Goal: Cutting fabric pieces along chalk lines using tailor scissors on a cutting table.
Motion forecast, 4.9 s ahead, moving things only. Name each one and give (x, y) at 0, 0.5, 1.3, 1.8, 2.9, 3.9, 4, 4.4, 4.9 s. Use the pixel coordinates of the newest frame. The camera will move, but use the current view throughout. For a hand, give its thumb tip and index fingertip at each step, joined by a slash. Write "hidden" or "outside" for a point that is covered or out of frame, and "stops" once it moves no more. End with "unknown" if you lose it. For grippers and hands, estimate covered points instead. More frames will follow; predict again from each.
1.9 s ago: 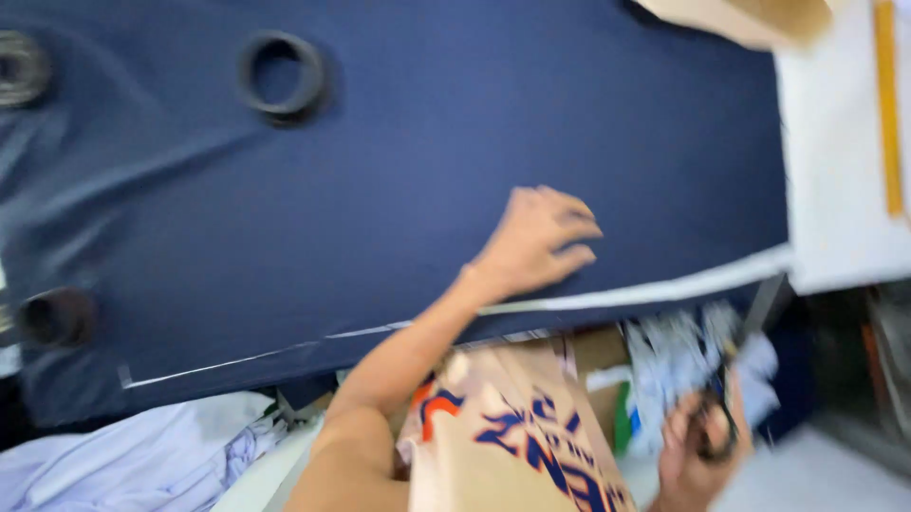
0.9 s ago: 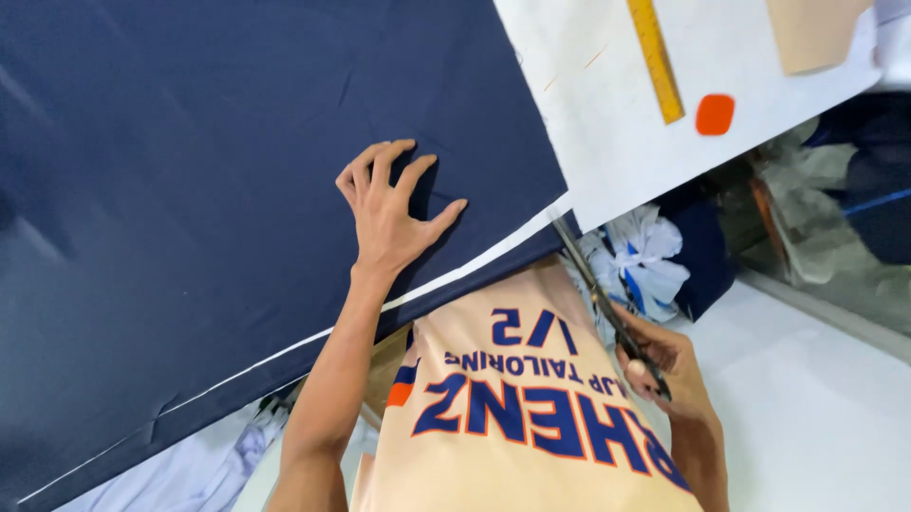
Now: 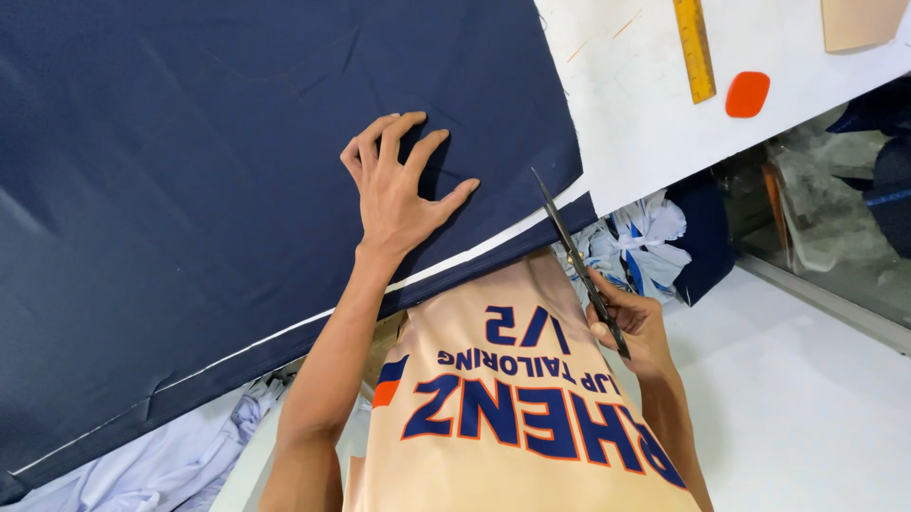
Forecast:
black-handled tailor scissors: (579, 265) (582, 262) (584, 265) (581, 259) (571, 236) (561, 214) (560, 205) (556, 198) (550, 182)
right hand: (590, 327)/(592, 271) (590, 329)/(594, 278) (597, 328)/(602, 273) (594, 327)/(597, 268) (579, 305)/(583, 246) (573, 282)/(577, 226) (577, 274)/(576, 219) (571, 270)/(569, 212) (564, 251)/(563, 194)

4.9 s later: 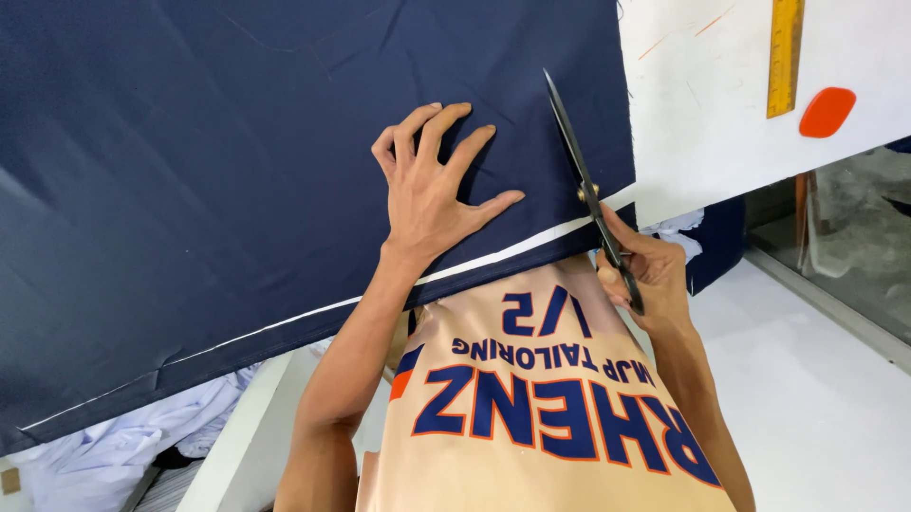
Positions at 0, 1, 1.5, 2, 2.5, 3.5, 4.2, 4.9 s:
black-handled tailor scissors: (589, 192) (575, 149) (567, 127) (560, 111) (554, 99) (581, 95) outside outside
left hand: (528, 185)/(491, 135) (524, 186)/(488, 134) (522, 187)/(487, 132) (516, 186)/(490, 130) (519, 187)/(488, 132) (520, 188)/(486, 134) (586, 111)/(564, 78) (589, 108)/(573, 85)
right hand: (596, 269)/(602, 206) (577, 235)/(587, 163) (570, 215)/(582, 143) (565, 194)/(571, 130) (556, 183)/(566, 122) (609, 177)/(604, 117) outside outside

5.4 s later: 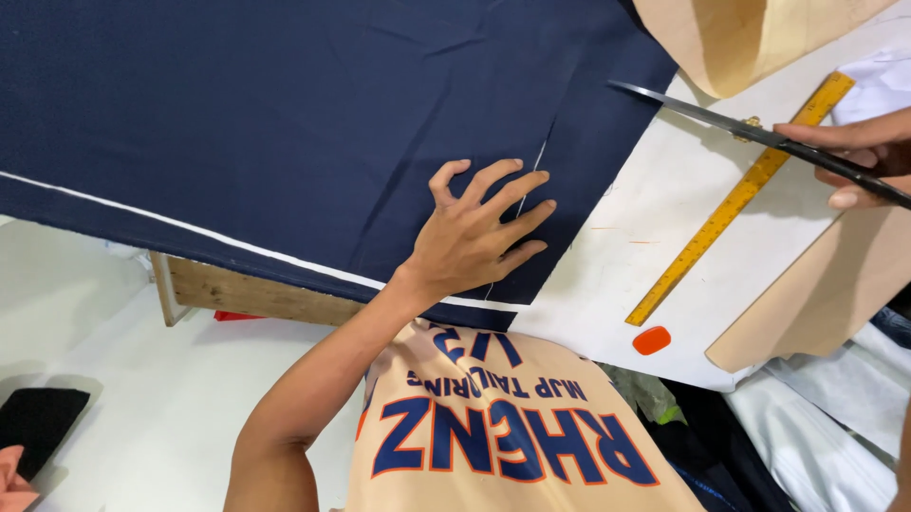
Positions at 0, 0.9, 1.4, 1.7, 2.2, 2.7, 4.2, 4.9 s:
black-handled tailor scissors: (752, 132) (731, 121) (721, 119) (712, 116) (692, 111) (681, 104) (618, 74) (591, 74)
right hand: (828, 205)/(773, 126) (812, 193)/(752, 116) (805, 196)/(745, 120) (792, 188)/(733, 109) (765, 182)/(711, 103) (751, 174)/(704, 95) (695, 150)/(647, 71) (658, 149)/(619, 64)

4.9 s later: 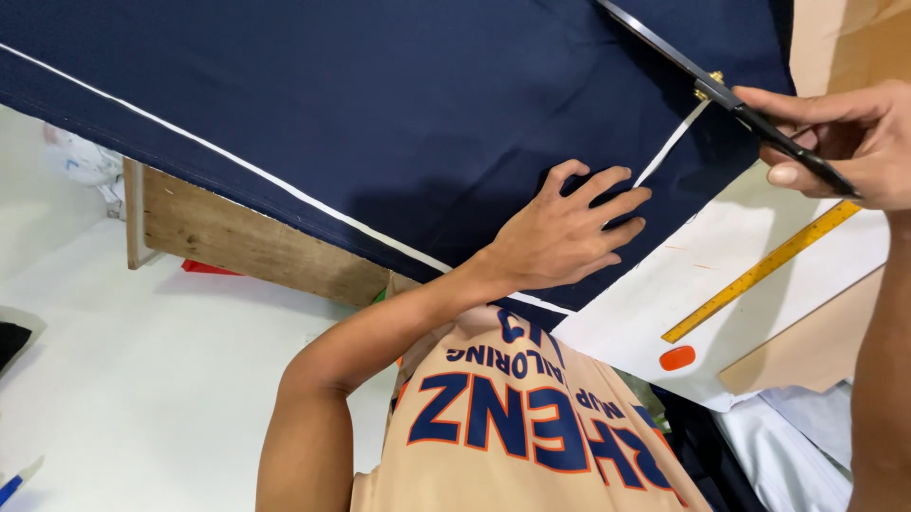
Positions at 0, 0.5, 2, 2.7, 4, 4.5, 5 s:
black-handled tailor scissors: (716, 92) (698, 80) (636, 76) (595, 97) (514, 88) (508, 75) (508, 64)
left hand: (617, 254)/(637, 222) (616, 255)/(636, 221) (510, 71)/(503, 4) (509, 74)/(501, 7) (478, 31)/(481, 5) (459, 39)/(462, 2) (457, 38)/(462, 2)
right hand: (768, 179)/(747, 90) (745, 170)/(720, 78) (666, 171)/(658, 81) (596, 193)/(613, 106) (487, 179)/(525, 113) (478, 166)/(518, 101) (476, 155)/(517, 91)

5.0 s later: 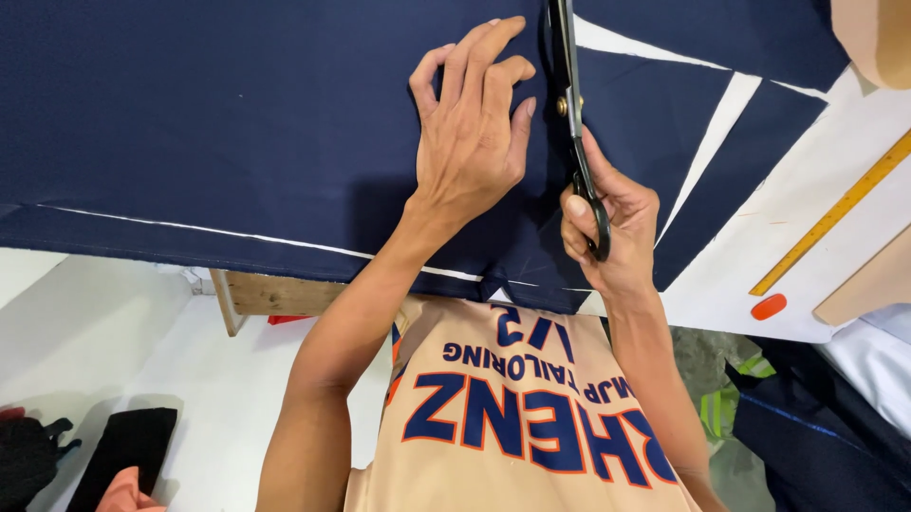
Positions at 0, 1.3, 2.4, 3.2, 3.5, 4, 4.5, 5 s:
black-handled tailor scissors: (574, 112) outside outside outside outside outside outside outside
right hand: (565, 199)/(584, 130) (819, 2)/outside outside (779, 3)/outside (764, 2)/outside outside outside outside

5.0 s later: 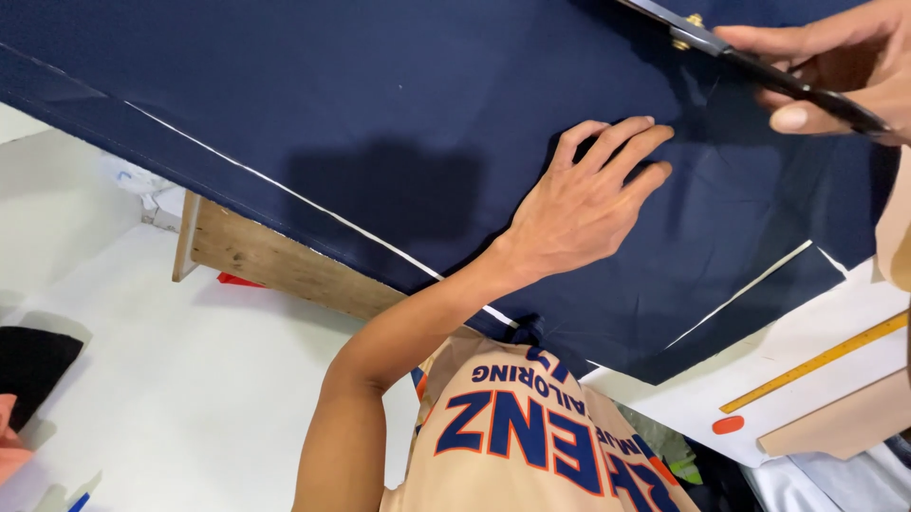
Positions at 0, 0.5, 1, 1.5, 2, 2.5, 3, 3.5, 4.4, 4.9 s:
black-handled tailor scissors: (696, 37) (662, 15) outside outside outside outside outside outside outside outside
left hand: (631, 181)/(658, 172) (630, 183)/(659, 170) (633, 181)/(661, 169) (636, 182)/(660, 172) (635, 182)/(657, 173) (640, 184)/(666, 173) (394, 65)/outside (376, 67)/outside stops
right hand: (758, 126)/(720, 34) (728, 107)/(693, 9) (694, 96)/(656, 2) (652, 77)/outside (624, 60)/outside (610, 40)/outside (618, 27)/outside (601, 32)/outside outside outside

